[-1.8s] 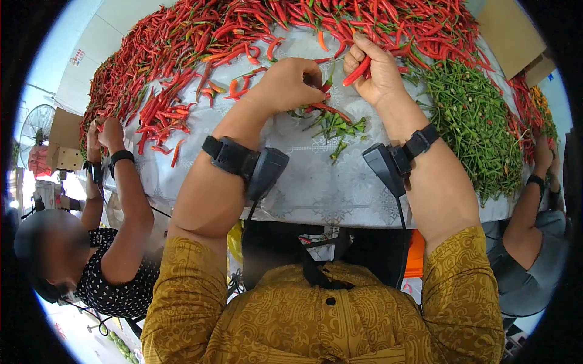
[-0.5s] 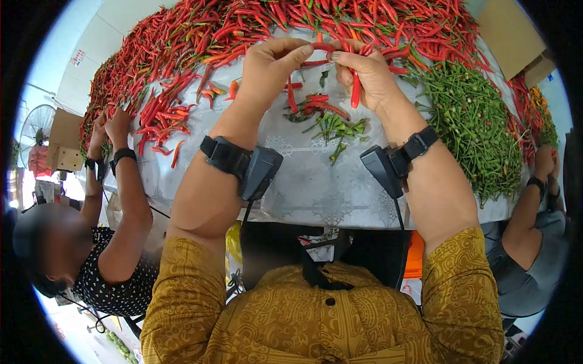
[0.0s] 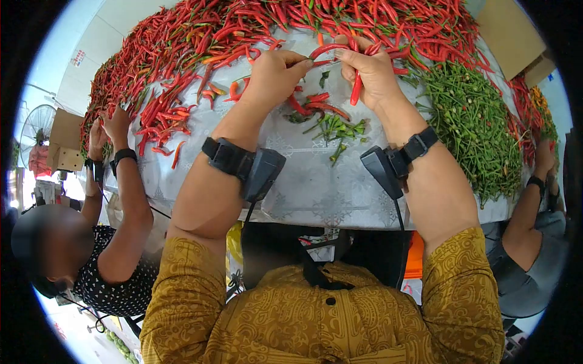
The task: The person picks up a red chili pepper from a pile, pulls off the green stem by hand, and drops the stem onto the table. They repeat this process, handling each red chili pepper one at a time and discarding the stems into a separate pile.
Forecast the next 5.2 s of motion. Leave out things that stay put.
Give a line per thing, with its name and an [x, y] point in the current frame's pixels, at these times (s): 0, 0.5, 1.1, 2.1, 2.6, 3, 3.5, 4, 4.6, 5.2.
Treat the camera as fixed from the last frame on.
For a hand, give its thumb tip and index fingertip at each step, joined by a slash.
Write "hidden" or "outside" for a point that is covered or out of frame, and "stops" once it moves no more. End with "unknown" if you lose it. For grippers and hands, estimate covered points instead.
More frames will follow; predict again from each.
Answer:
bunch of red chili peppers: [357, 82] [354, 81] [359, 69] [349, 79] [354, 71] [354, 69] [354, 69] [363, 71] [343, 82] [348, 87]
curved red chili pepper: [326, 49] [333, 55] [350, 50] hidden hidden hidden hidden hidden hidden hidden
red chili pepper with dark patch: hidden hidden [321, 63] [323, 58] [325, 58] [324, 51] [324, 51] [309, 60] hidden hidden
left hand: [309, 66]/[304, 64] [313, 70]/[314, 70] [309, 61]/[303, 61] [310, 66]/[311, 55] [306, 78]/[307, 64] [309, 71]/[305, 64] [305, 61]/[303, 57] [285, 58]/[280, 50] [304, 65]/[304, 58] [300, 75]/[303, 70]
right hand: [340, 51]/[338, 44] [341, 44]/[338, 44] [362, 35]/[355, 40] [341, 49]/[337, 44] [354, 39]/[356, 43] [357, 37]/[356, 43] [357, 37]/[359, 42] [364, 33]/[366, 37] [322, 64]/[318, 52] [324, 74]/[319, 64]

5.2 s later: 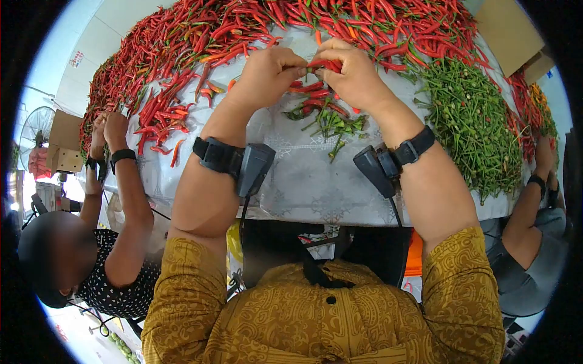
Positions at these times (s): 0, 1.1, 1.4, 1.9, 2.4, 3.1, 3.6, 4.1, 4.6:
bunch of red chili peppers: [347, 84] [350, 71] [359, 75] [351, 78] [350, 77] [358, 67] [354, 77] [366, 68] [366, 67]
small thin red chili pepper: hidden [296, 86] [303, 65] [318, 69] [317, 96] hidden hidden hidden hidden
left hand: [299, 72]/[302, 67] [288, 87]/[287, 78] [297, 72]/[292, 58] [310, 74]/[307, 27] [310, 64]/[310, 36] [309, 83]/[315, 74] [314, 58]/[315, 56] [257, 59]/[250, 49] [270, 60]/[273, 41]
right hand: [323, 71]/[318, 61] [342, 41]/[334, 41] [344, 42]/[343, 41] [323, 63]/[324, 59] [324, 64]/[323, 60] [353, 33]/[350, 39] [332, 51]/[326, 45] [364, 30]/[358, 40] [364, 31]/[361, 39]

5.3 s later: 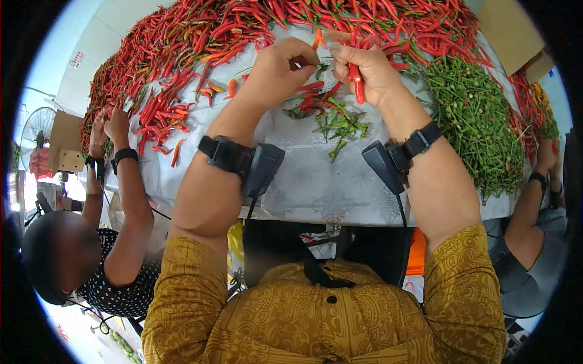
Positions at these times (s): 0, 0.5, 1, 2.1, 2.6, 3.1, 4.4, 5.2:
bunch of red chili peppers: [357, 75] [355, 74] [355, 74] [346, 72] [338, 73] [329, 69] hidden hidden
orange-red chili pepper: [318, 42] [331, 54] [335, 53] hidden hidden hidden hidden hidden
left hand: [311, 67]/[313, 60] [318, 68]/[316, 69] [319, 65]/[320, 67] [335, 53]/[329, 59] [344, 79]/[341, 58] [339, 75]/[335, 55] [165, 101]/[152, 84] [223, 100]/[219, 93]
right hand: [338, 46]/[333, 40] [336, 43]/[334, 39] [337, 41]/[333, 42] [340, 32]/[335, 39] [317, 49]/[312, 51] [318, 51]/[308, 46] [369, 27]/[359, 26] [364, 29]/[355, 28]

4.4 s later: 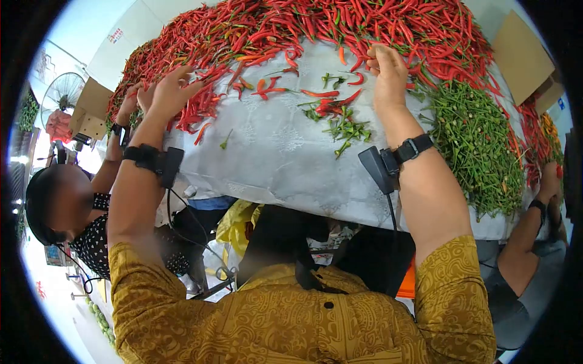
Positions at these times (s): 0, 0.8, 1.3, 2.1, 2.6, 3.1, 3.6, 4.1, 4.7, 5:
small orange chili pepper: hidden hidden hidden [338, 60] [344, 63] [348, 63] [349, 64] [347, 66] [378, 72] [378, 67]
left hand: [201, 86]/[191, 70] [250, 95]/[247, 89] [229, 90]/[227, 87] [328, 56]/[329, 57] [331, 70]/[331, 71] [333, 71]/[336, 72] [334, 72]/[337, 74] [332, 72]/[336, 77] [338, 93]/[332, 92] [322, 86]/[321, 81]
right hand: [380, 47]/[373, 46] [376, 48]/[369, 48] [374, 48]/[367, 48] [343, 67]/[341, 58] [352, 59]/[346, 55] [360, 53]/[351, 56] unknown

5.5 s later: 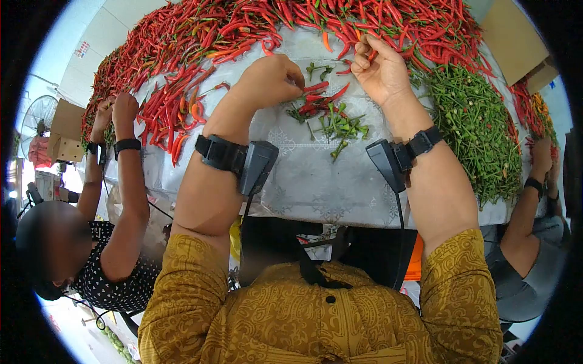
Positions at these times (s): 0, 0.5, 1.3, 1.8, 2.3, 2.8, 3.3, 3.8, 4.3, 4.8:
small orange chili pepper: [372, 55] [348, 59] hidden hidden hidden hidden hidden hidden hidden hidden
slender red chili pepper: [313, 87] [328, 40] [326, 44] [193, 62] hidden hidden hidden hidden hidden hidden
handful of red chilies with stems: hidden hidden hidden hidden hidden hidden [354, 31] [361, 31] [310, 43] [304, 61]
left hand: [298, 92]/[299, 83] [319, 55]/[319, 54] [322, 55]/[320, 53] [191, 73]/[187, 67] [179, 84]/[176, 78] [231, 47]/[228, 40] [361, 40]/[370, 24] [355, 43]/[369, 28] [314, 44]/[319, 28] [296, 54]/[295, 38]
right hand: [371, 38]/[364, 40] [355, 38]/[337, 35] [342, 41]/[322, 40] [354, 37]/[338, 39] [357, 38]/[339, 40] [363, 36]/[347, 39] [381, 33]/[366, 41] [378, 34]/[366, 49] stops

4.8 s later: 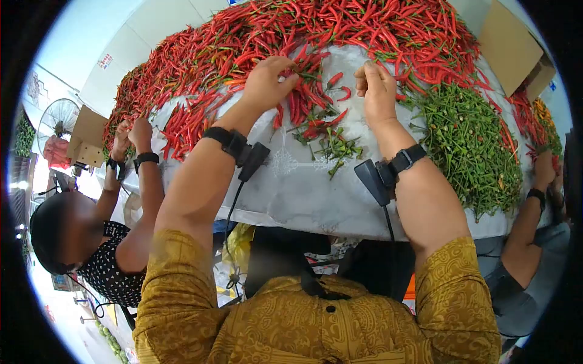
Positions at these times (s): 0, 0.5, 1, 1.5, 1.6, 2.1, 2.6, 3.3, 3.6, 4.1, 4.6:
handful of red chilies with stems: [303, 91] [319, 94] [307, 83] stops
green chili pepper: hidden [344, 86] [340, 83] [337, 84] [337, 86] [329, 80] [348, 95] [351, 100] [375, 88] [408, 62] hidden
left hand: [300, 84]/[299, 69] [323, 90]/[332, 75] [305, 85]/[307, 70] [315, 91]/[315, 75] [315, 91]/[317, 74] [317, 90]/[317, 81] [335, 106]/[335, 101] [339, 113]/[339, 112] [339, 120]/[338, 121] [330, 114]/[329, 111] [328, 107]/[328, 102]
right hand: [367, 63]/[357, 77] [368, 63]/[358, 76] [352, 81]/[350, 75] [347, 94]/[343, 82] [348, 94]/[345, 84] [337, 80]/[336, 73] [356, 82]/[348, 83] [361, 85]/[352, 89] [375, 78]/[368, 83] [413, 44]/[407, 46] [390, 93]/[398, 92]

